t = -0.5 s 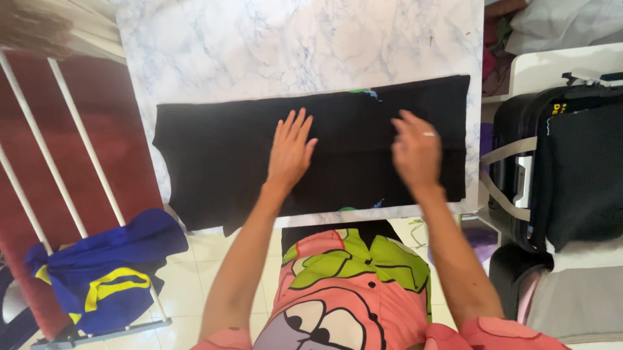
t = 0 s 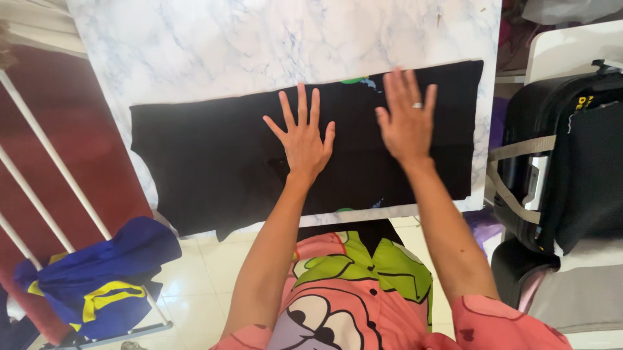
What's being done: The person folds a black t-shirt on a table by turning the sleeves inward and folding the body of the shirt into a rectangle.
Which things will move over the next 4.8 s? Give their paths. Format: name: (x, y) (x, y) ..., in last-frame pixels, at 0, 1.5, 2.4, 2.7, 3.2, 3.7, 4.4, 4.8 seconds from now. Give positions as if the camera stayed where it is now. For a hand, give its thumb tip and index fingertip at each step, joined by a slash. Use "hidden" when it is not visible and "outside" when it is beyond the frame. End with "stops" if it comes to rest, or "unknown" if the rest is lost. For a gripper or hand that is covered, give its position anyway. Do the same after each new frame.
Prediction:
black t-shirt: (311, 154) (311, 154) (316, 133) (314, 133) (305, 136) (312, 135) stops
left hand: (332, 122)/(314, 90) (191, 132)/(163, 108) (223, 228)/(214, 207) (219, 229)/(215, 216) (199, 230)/(193, 222) (201, 222)/(201, 212) (182, 146)/(183, 147) (183, 163)/(184, 163)
right hand: (378, 112)/(388, 75) (278, 163)/(270, 132) (258, 214)/(238, 197) (256, 213)/(242, 198) (255, 199)/(246, 194) (254, 198)/(249, 190) (246, 160)/(253, 147) (247, 171)/(244, 153)

